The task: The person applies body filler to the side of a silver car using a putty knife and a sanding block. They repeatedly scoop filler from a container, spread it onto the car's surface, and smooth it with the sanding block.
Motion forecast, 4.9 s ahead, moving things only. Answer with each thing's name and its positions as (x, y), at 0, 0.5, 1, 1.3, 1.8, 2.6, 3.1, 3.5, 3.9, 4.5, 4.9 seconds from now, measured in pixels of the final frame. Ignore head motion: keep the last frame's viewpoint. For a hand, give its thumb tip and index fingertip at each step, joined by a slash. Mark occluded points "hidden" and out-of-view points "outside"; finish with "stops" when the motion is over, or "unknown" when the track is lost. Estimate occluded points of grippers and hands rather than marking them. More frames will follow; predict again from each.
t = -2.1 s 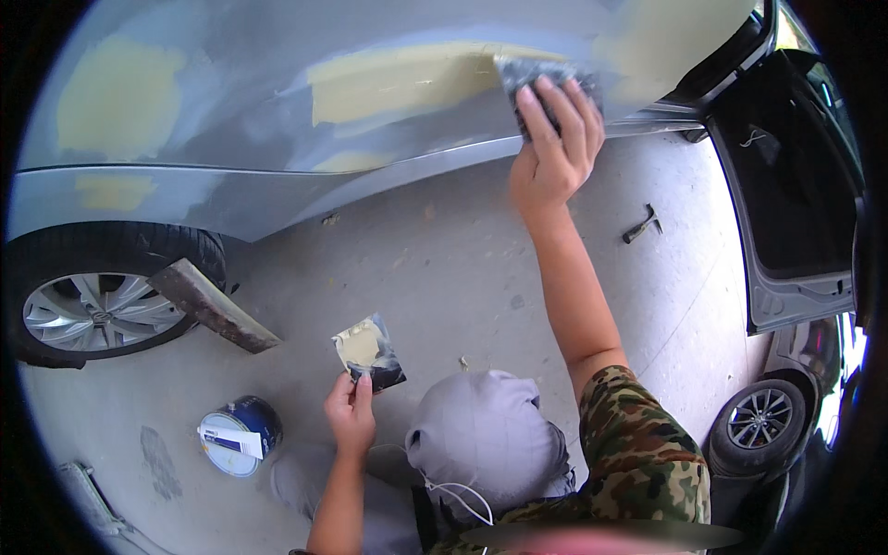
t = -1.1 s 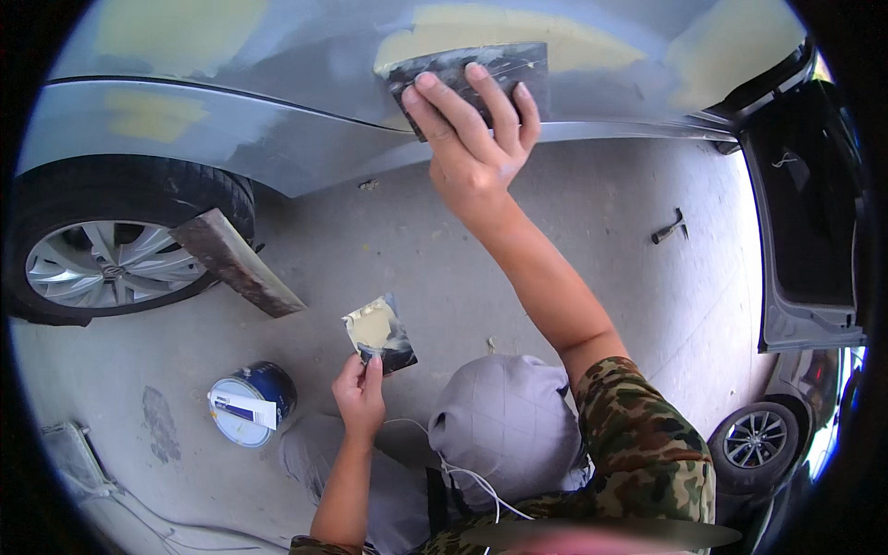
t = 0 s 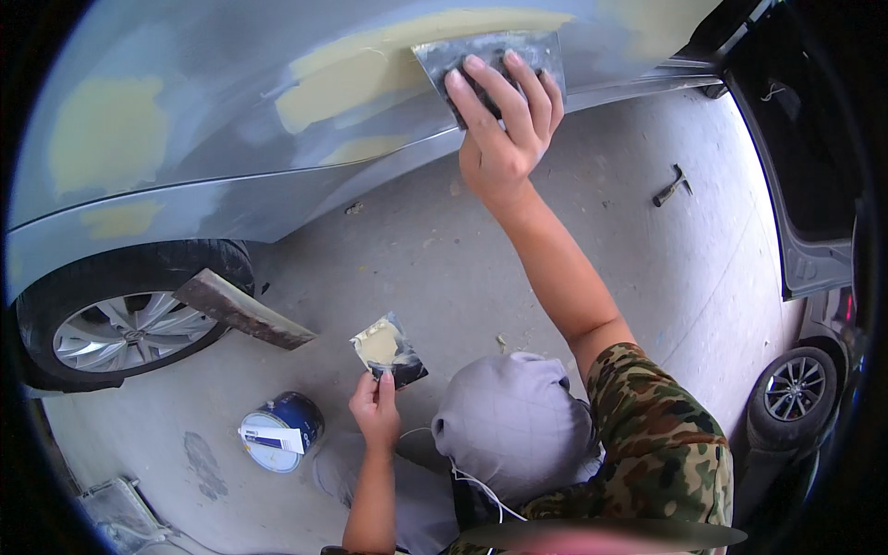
wide steel filler spreader: (491, 75) (495, 98) (487, 110) (385, 259) (350, 338) (303, 420) (280, 429) (277, 440) stops
small putty knife loaded with yellow filler: (388, 351) (397, 338) (392, 331) (390, 325) (330, 357) (264, 445) (252, 439) stops
long rusty steel smoothing blade: (244, 309) (244, 309) (244, 309) (244, 309) (244, 309) (244, 309) (244, 309) (244, 309) (255, 299) (358, 319) (430, 238)
left hand: (386, 373)/(392, 374) (390, 363)/(398, 359) (385, 354)/(387, 364) (376, 338)/(381, 333) (335, 366)/(343, 352) (274, 441)/(274, 437) (272, 444)/(273, 447) (259, 459)/(255, 455) (267, 400)/(239, 390) (334, 404)/(320, 359) (356, 296)/(400, 239)
right hand: (455, 103)/(434, 86) (473, 121)/(453, 107) (489, 140)/(475, 118) (445, 223)/(411, 188) (410, 311)/(382, 309) (311, 392)/(312, 389) (296, 409)/(303, 405) (286, 403)/(286, 385) (270, 325)/(262, 314) (360, 355)/(356, 346) (482, 211)/(466, 188)

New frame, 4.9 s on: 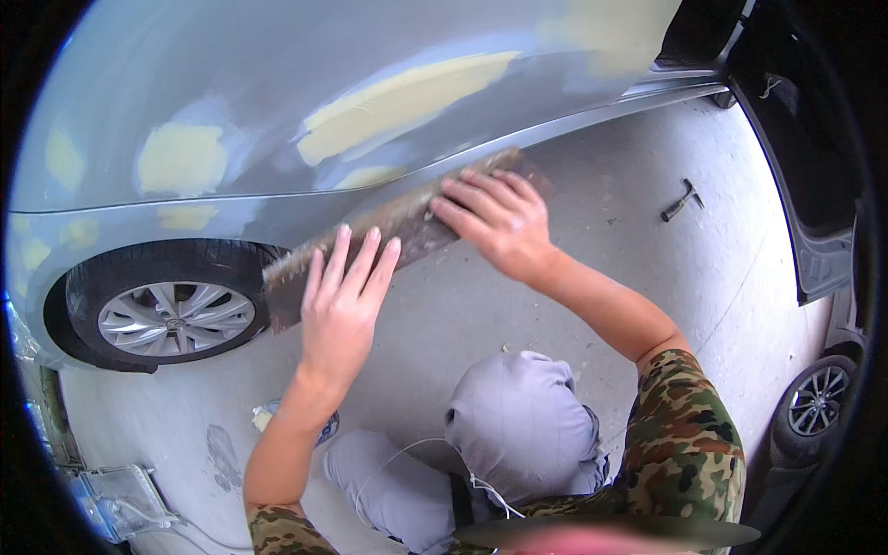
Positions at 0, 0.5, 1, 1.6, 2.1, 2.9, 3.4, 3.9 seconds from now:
long rusty steel smoothing blade: (402, 233) (401, 128) (386, 129) (388, 133) (400, 151) (406, 143) (394, 131) (408, 162)
left hand: (358, 283)/(392, 240) (326, 183)/(360, 136) (322, 182)/(352, 136) (329, 181)/(359, 141) (339, 195)/(375, 161) (341, 189)/(372, 152) (330, 180)/(359, 141) (353, 203)/(373, 168)
right hand: (461, 221)/(444, 201) (477, 110)/(450, 94) (468, 108)/(439, 93) (471, 113)/(439, 100) (472, 134)/(445, 122) (473, 127)/(445, 115) (469, 118)/(438, 104) (478, 145)/(450, 131)

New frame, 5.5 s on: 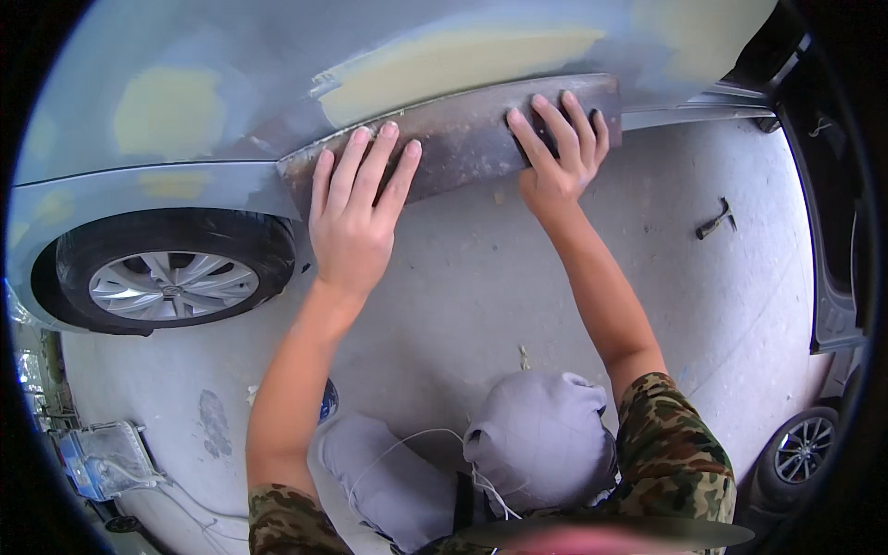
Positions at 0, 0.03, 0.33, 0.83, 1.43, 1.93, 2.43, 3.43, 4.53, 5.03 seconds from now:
long rusty steel smoothing blade: (458, 139) (459, 136) (452, 103) (443, 138) (448, 137) (459, 102) (475, 136) (460, 92) (468, 116) (455, 110)
left hand: (382, 177)/(410, 138) (380, 177)/(410, 138) (374, 149)/(402, 108) (363, 182)/(387, 145) (376, 185)/(405, 149) (392, 141)/(418, 104) (404, 177)/(432, 137) (379, 139)/(412, 99) (382, 168)/(417, 123) (378, 151)/(408, 112)
right hand: (536, 130)/(504, 106) (540, 130)/(508, 106) (540, 100)/(505, 74) (512, 126)/(487, 112) (525, 132)/(496, 111) (550, 103)/(512, 73) (549, 133)/(517, 106) (555, 101)/(513, 64) (551, 117)/(521, 87) (539, 111)/(502, 80)

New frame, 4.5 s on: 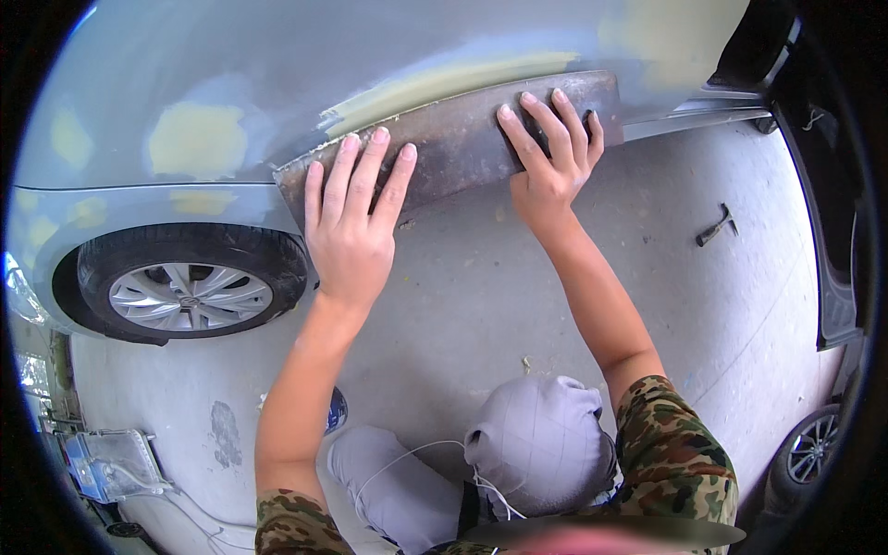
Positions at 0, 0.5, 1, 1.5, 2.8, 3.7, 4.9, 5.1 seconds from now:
long rusty steel smoothing blade: (452, 144) (444, 138) (448, 156) (430, 145) (445, 148) (435, 152) (447, 143) (447, 151)
right hand: (529, 139)/(499, 115) (521, 134)/(484, 109) (512, 149)/(482, 131) (493, 141)/(463, 121) (516, 144)/(479, 121) (489, 143)/(459, 130) (519, 141)/(480, 114) (514, 148)/(479, 124)

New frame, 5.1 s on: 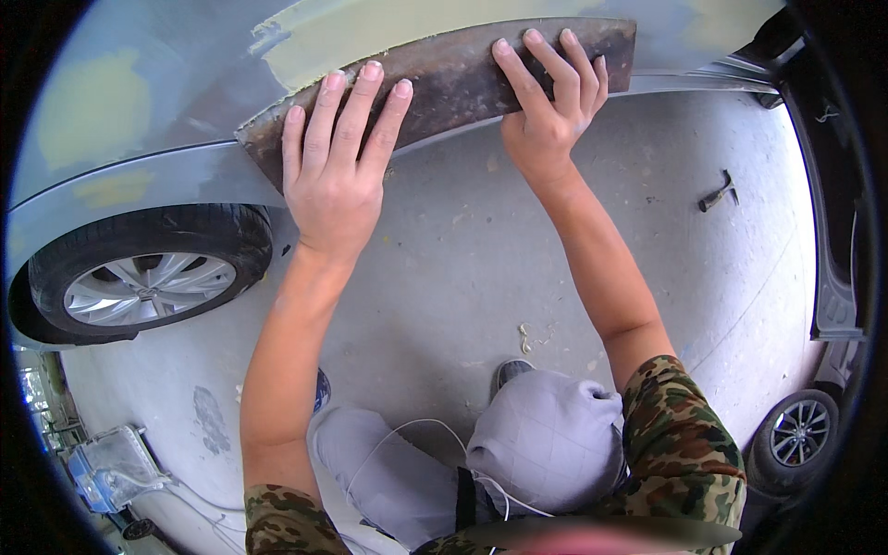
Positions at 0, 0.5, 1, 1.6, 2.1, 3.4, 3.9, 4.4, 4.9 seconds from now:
wide steel filler spreader: hidden hidden (272, 409) (272, 409) (272, 409) (608, 160) (680, 25) outside outside
long rusty steel smoothing blade: (444, 83) (455, 124) (463, 163) (298, 286) (211, 518) (228, 453) (191, 464) (200, 460) (214, 454)
left hand: (368, 130)/(403, 87) (399, 174)/(427, 130) (384, 217)/(419, 163) (256, 357)/(228, 330) (215, 518)/(198, 509) (233, 453)/(213, 429) (202, 466)/(171, 434) (215, 463)/(182, 433) (225, 460)/(198, 433)
right hand: (529, 85)/(489, 51) (528, 128)/(496, 96) (552, 167)/(514, 123) (458, 405)/(408, 445) (297, 367)/(314, 340) (644, 109)/(629, 91) (673, 48)/(681, 33) (646, 17)/(642, 2) outside

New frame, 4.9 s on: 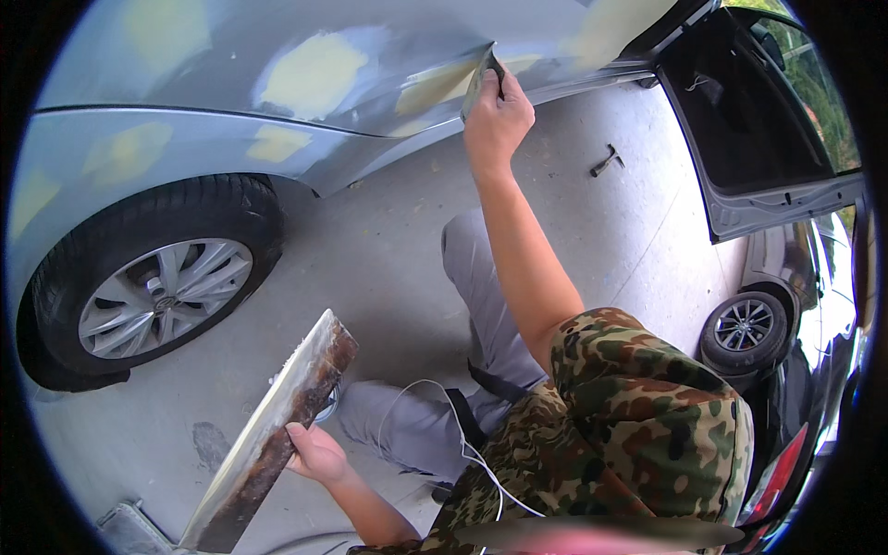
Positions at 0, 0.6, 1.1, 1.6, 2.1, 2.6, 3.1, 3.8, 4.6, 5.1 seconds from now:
wide steel filler spreader: (481, 79) (391, 98) (491, 344) (516, 308) (463, 297) (464, 223) (438, 238) (406, 263) (470, 202) (441, 228)
long rusty steel smoothing blade: (273, 430) (277, 434) (369, 401) (427, 413) (407, 398) (370, 355) (364, 355) (356, 299) (303, 238) (330, 257)
left hand: (289, 429)/(249, 416) (292, 433)/(254, 418) (345, 402)/(320, 372) (386, 407)/(374, 377) (389, 376)/(377, 346) (375, 325)/(346, 300) (409, 298)/(402, 279) (424, 289)/(407, 277) (315, 265)/(309, 266) (342, 387)/(330, 389)
right hand: (493, 73)/(493, 59) (404, 93)/(408, 77) (496, 282)/(458, 266) (484, 246)/(444, 240) (422, 289)/(394, 275) (466, 186)/(461, 188) (438, 202)/(427, 202) (398, 224)/(386, 224) (474, 188)/(475, 192) (456, 187)/(451, 188)

